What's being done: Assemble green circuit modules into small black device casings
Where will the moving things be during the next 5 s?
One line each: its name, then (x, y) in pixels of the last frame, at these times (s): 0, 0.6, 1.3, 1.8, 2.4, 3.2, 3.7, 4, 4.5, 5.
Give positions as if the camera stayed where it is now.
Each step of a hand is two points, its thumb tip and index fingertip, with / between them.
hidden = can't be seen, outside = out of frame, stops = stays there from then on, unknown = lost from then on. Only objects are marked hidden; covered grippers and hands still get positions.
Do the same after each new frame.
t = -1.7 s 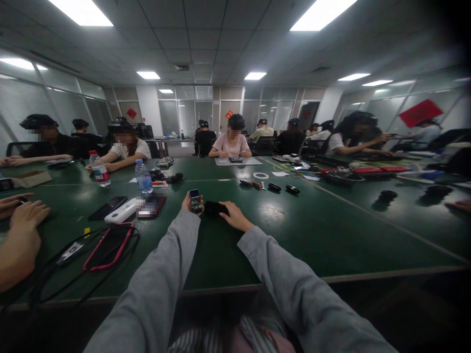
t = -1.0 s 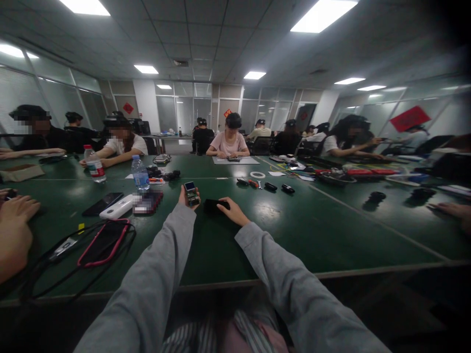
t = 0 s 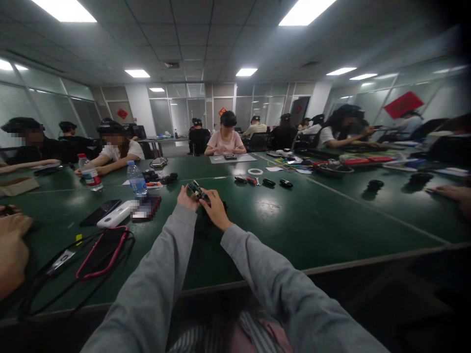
green circuit module with screen: (197, 191) (209, 188) (212, 194) (209, 196) (263, 191) (315, 197) (248, 196) (200, 204) (200, 203) (204, 203)
small black device casing: (223, 207) (223, 207) (223, 207) (223, 207) (255, 201) (308, 203) (242, 201) (194, 212) (194, 213) (206, 213)
right hand: (203, 201)/(202, 190) (219, 189)/(218, 190) (210, 201)/(211, 190) (210, 204)/(209, 191) (261, 193)/(266, 185) (312, 200)/(319, 195) (249, 202)/(250, 193) (202, 212)/(201, 201) (203, 205)/(208, 196) (211, 198)/(206, 202)

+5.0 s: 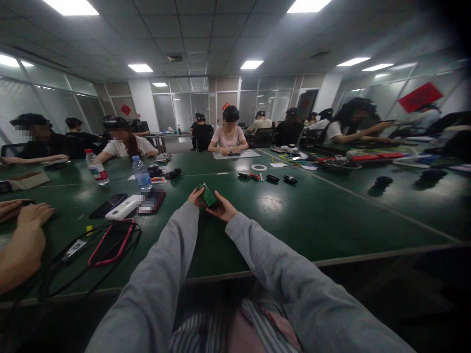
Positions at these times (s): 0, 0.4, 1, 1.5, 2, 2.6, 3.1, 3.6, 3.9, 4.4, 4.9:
green circuit module with screen: (208, 197) (212, 197) (211, 198) (207, 198) (207, 199) (204, 196) (201, 197) (202, 195) (200, 195) (199, 194) (201, 187)
small black device casing: (212, 204) (216, 195) (216, 197) (213, 197) (214, 197) (230, 190) (221, 193) (219, 202) stops
left hand: (205, 187)/(205, 186) (207, 186)/(215, 190) (211, 191)/(212, 190) (209, 190)/(210, 191) (206, 190)/(206, 189) (197, 190)/(205, 190) (194, 189)/(203, 190) (193, 187)/(206, 189) (192, 185)/(205, 186) (191, 185)/(203, 186) unknown
right hand: (215, 192)/(210, 196) (216, 192)/(220, 189) (214, 195)/(218, 191) (212, 196)/(216, 192) (215, 194)/(217, 189) (229, 188)/(238, 188) (222, 193)/(224, 191) (222, 197)/(220, 193) (222, 195)/(220, 193) (228, 189)/(224, 187) (204, 202)/(200, 191)

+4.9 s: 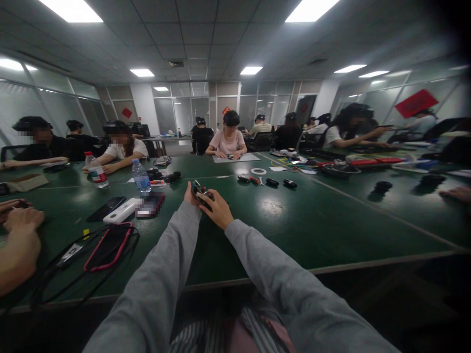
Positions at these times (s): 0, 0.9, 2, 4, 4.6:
green circuit module with screen: (199, 191) (218, 186) (216, 194) (321, 193) (208, 204)
small black device casing: (216, 208) (216, 208) (216, 208) (317, 196) (204, 206)
right hand: (202, 207)/(199, 195) (214, 194)/(222, 187) (215, 202)/(218, 193) (310, 195)/(318, 188) (205, 211)/(207, 197)

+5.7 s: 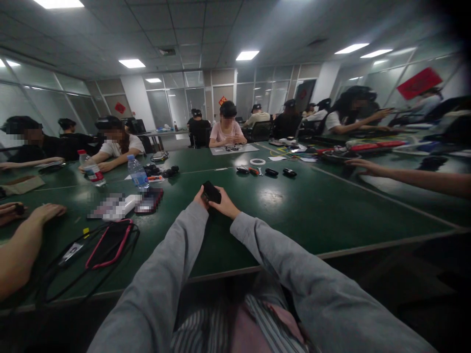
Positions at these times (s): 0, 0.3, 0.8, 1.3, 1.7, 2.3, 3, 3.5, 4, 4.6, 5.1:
green circuit module with screen: (206, 196) (205, 199) (206, 199) (207, 195) (205, 196) (200, 194) (196, 192) (196, 189) (208, 188) (214, 188) (213, 190)
small black device casing: (212, 192) (211, 197) (213, 196) (213, 194) (220, 188) (216, 193) (213, 198) (210, 201) stops
right hand: (210, 203)/(213, 188) (206, 208)/(211, 190) (208, 207)/(214, 190) (209, 204)/(216, 189) (219, 190)/(226, 184) (222, 188)/(221, 191) (219, 191)/(219, 198) (215, 190)/(213, 185) (208, 197)/(210, 184) (220, 183)/(215, 188) (211, 191)/(214, 189)

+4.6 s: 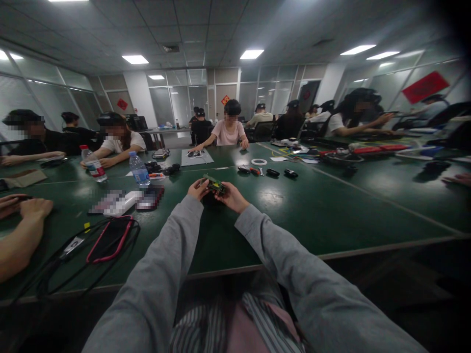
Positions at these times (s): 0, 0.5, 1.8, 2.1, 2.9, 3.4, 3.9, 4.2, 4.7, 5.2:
green circuit module with screen: (216, 186) (214, 189) (215, 185) (213, 189) (335, 187) (345, 190) (333, 181) (231, 186) (209, 198) (208, 195)
small black device casing: (210, 200) (210, 200) (210, 200) (210, 200) (327, 195) (336, 196) (329, 185) (227, 189) (205, 203) (205, 200)
right hand: (222, 182)/(217, 186) (213, 190)/(215, 187) (214, 192)/(214, 182) (212, 197)/(212, 184) (329, 186)/(342, 181) (345, 190)/(355, 186) (330, 187)/(340, 180) (236, 194)/(233, 183) (212, 196)/(216, 188) (211, 201)/(212, 193)

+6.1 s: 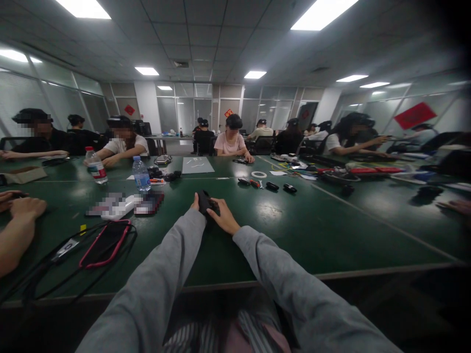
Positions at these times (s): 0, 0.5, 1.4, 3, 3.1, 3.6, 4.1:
small black device casing: (206, 203) (213, 204) (215, 201) (216, 203) stops
right hand: (209, 211)/(211, 199) (210, 211)/(214, 198) (214, 207)/(218, 196) (218, 202)/(217, 198) (219, 201)/(218, 199) (218, 200)/(215, 202) (213, 208)/(222, 197)

